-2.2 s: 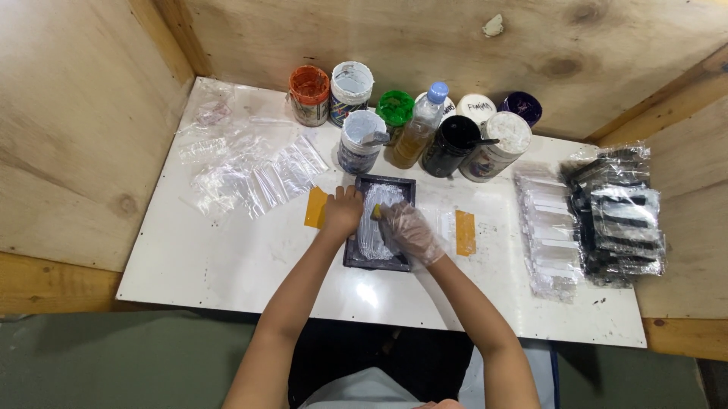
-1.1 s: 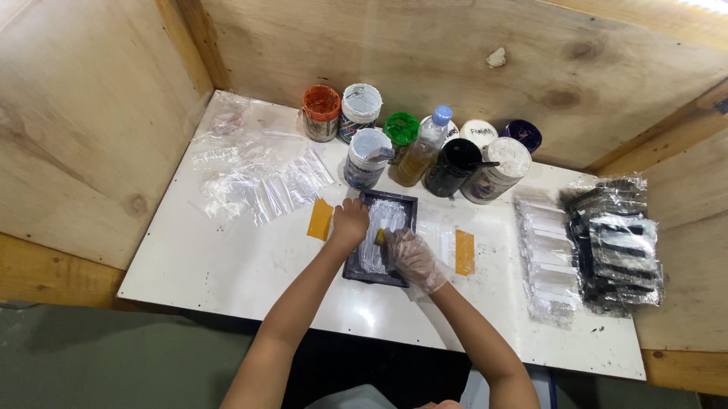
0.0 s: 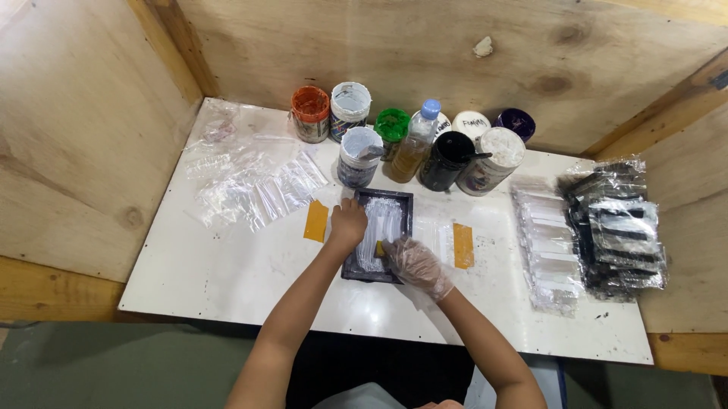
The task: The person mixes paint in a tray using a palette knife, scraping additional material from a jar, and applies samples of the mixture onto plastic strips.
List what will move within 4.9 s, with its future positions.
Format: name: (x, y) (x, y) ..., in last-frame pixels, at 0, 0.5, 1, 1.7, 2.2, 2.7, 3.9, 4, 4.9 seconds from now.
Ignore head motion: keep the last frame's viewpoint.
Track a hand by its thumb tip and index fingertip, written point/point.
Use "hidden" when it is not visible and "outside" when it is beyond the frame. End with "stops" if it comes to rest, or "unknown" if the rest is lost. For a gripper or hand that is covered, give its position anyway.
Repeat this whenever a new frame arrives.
small yellow squeegee: (381, 249) (385, 241) (379, 248) (377, 239) (380, 194) (379, 194) (365, 200) stops
left hand: (353, 223)/(357, 215) (358, 219)/(358, 215) (356, 220)/(357, 218) (356, 220)/(358, 216) (352, 226)/(356, 215) (351, 229)/(356, 215) (352, 225)/(355, 215) (350, 229)/(353, 215) (341, 242)/(345, 229)
right hand: (390, 260)/(385, 250) (391, 241)/(390, 244) (383, 255)/(387, 256) (382, 243)/(375, 235) (388, 191)/(385, 186) (385, 191)/(382, 185) (398, 259)/(410, 256) (396, 259)/(412, 255) (395, 267)/(407, 267)

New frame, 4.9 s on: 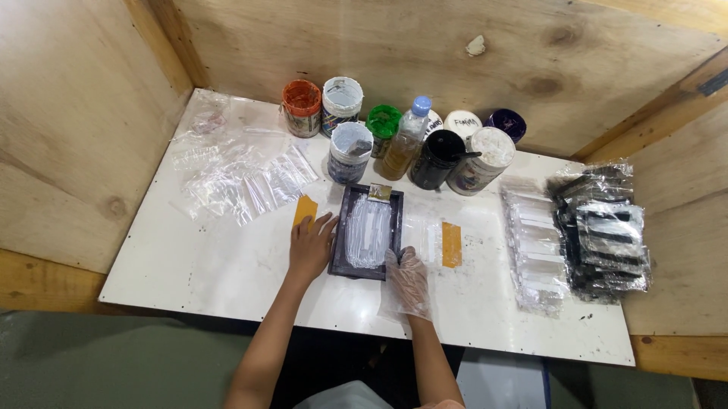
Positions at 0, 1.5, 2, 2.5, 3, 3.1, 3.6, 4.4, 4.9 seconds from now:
dark rectangular screen frame (paint tray): (366, 232) (425, 240) (360, 239) (347, 228) (344, 229) stops
small yellow squeegee: (380, 192) (380, 192) (380, 192) (380, 192) (380, 192) (380, 192) (380, 192) (349, 201) (341, 238)
left hand: (331, 233)/(336, 221) (330, 235)/(337, 222) (317, 221)/(326, 221) (324, 227)/(321, 213) (320, 228)/(317, 215) (319, 227)/(316, 214) (311, 227)/(319, 217) (312, 233)/(320, 189) (310, 233)/(316, 190)
right hand: (384, 258)/(395, 259) (447, 265)/(453, 271) (384, 257)/(391, 263) (370, 243)/(378, 253) (354, 259)/(373, 252) (357, 258)/(372, 259) (368, 214)/(377, 209) (357, 208)/(351, 201) (353, 247)/(351, 243)

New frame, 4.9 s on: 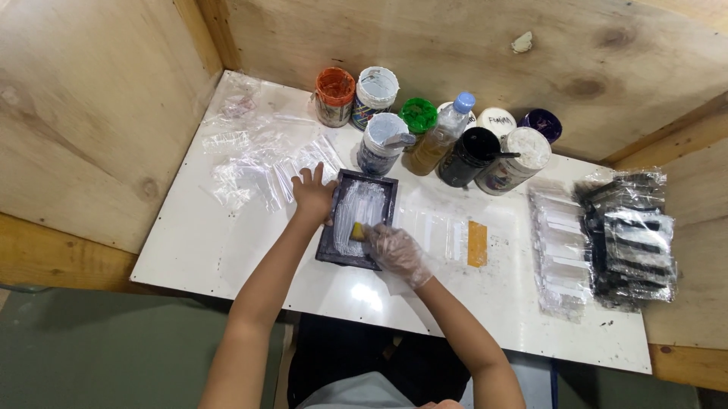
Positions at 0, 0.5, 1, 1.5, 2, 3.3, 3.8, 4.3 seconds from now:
small yellow squeegee: (358, 232) (363, 198) (357, 238) (364, 198) (356, 234) (356, 235) (358, 248) (359, 239)
left hand: (326, 225)/(334, 181) (328, 207)/(340, 177) (325, 219)/(341, 182) (328, 214)/(342, 180) (332, 194)/(343, 182) (332, 191)/(342, 180) (329, 219)/(341, 181) (330, 216)/(341, 179)
right hand: (371, 242)/(369, 238) (382, 187)/(383, 194) (373, 250)/(377, 254) (356, 213)/(366, 221) (361, 244)/(368, 245) (370, 241)/(364, 235) (373, 258)/(375, 258) (370, 248)/(372, 249)

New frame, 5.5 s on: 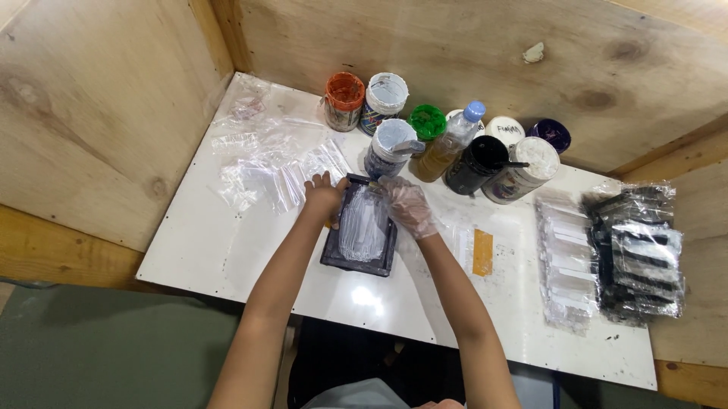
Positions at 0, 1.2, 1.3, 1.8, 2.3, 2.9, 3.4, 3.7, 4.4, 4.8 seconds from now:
dark rectangular screen frame (paint tray): (362, 225) (363, 224) (364, 221) (364, 221) (363, 215) (361, 214) (352, 212) (332, 209) (304, 216) (302, 213)
small yellow squeegee: (377, 185) (309, 169) stops
left hand: (333, 225)/(345, 180) (326, 226)/(341, 186) (330, 217)/(339, 193) (330, 223)/(335, 201) (338, 210)/(331, 199) (335, 202)/(329, 197) (327, 200)/(321, 197) (304, 201)/(297, 195) (274, 211)/(266, 205) (307, 200)/(291, 182)
right hand: (381, 195)/(383, 192) (488, 216)/(476, 203) (499, 225)/(489, 213) (486, 233)/(482, 224) (472, 237)/(472, 220) (467, 243)/(468, 219) (464, 241)/(465, 222) (469, 238)/(472, 222) (474, 238)/(475, 223) (482, 238)/(490, 222)

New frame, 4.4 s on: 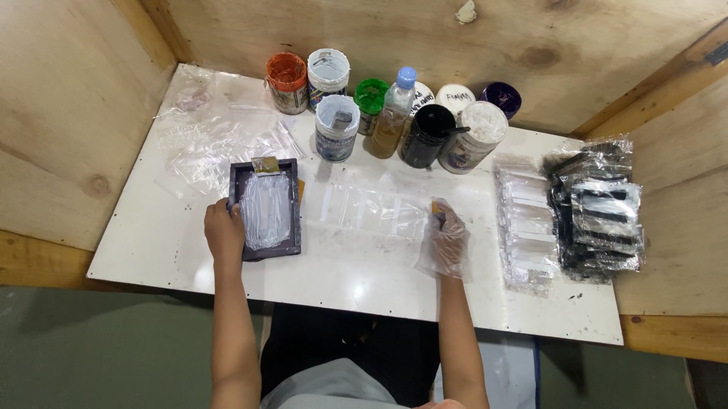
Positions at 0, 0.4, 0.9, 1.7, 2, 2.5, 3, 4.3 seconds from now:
clear plastic strip: (371, 211) (373, 211) (378, 208) (378, 209) (380, 211) (393, 210) (481, 208) (539, 207)
left hand: (234, 207)/(227, 202) (261, 193)/(242, 177) (314, 198)/(320, 186) (312, 189)/(315, 182) (321, 192)/(323, 188) (343, 193)/(343, 190) (437, 172)/(438, 167) (523, 142)/(532, 140)
right hand: (433, 216)/(433, 202) (443, 216)/(449, 200) (450, 212)/(459, 197) (449, 215)/(467, 195) (449, 218)/(468, 196) (458, 216)/(476, 197) (516, 225)/(548, 221) (576, 252)/(605, 261)

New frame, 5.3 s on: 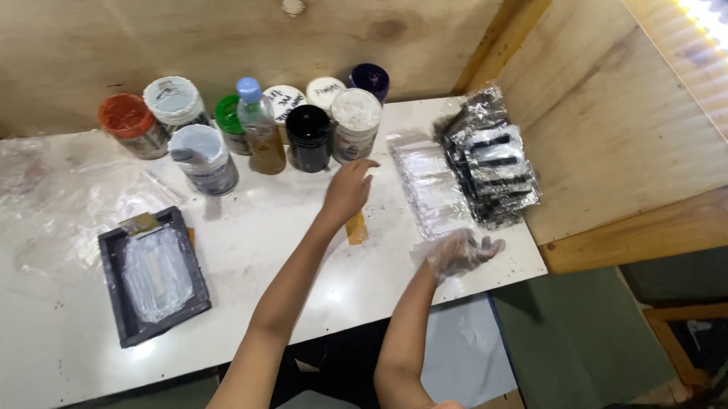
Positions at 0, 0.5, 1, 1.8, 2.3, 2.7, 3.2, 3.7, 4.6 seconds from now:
dark rectangular screen frame (paint tray): (154, 275) (154, 275) (173, 273) (349, 236) (377, 220) stops
clear plastic strip: (109, 216) (109, 216) (109, 216) (109, 216) (109, 216) (109, 216) (109, 216) (134, 244) (143, 251)
left hand: (370, 177)/(377, 163) (135, 266)/(110, 267) (140, 295)/(117, 284) (327, 239)/(316, 220) (360, 227)/(345, 206) (340, 218)/(326, 198) (185, 238)/(166, 237) (161, 247)/(153, 247) (191, 235)/(172, 239)
right hand: (468, 236)/(496, 238) (459, 237)/(485, 244) (442, 232)/(467, 231) (443, 230)/(466, 221) (447, 240)/(467, 235) (417, 237)/(429, 228) (416, 234)/(422, 225) (417, 233)/(422, 224) (418, 225)/(425, 215)

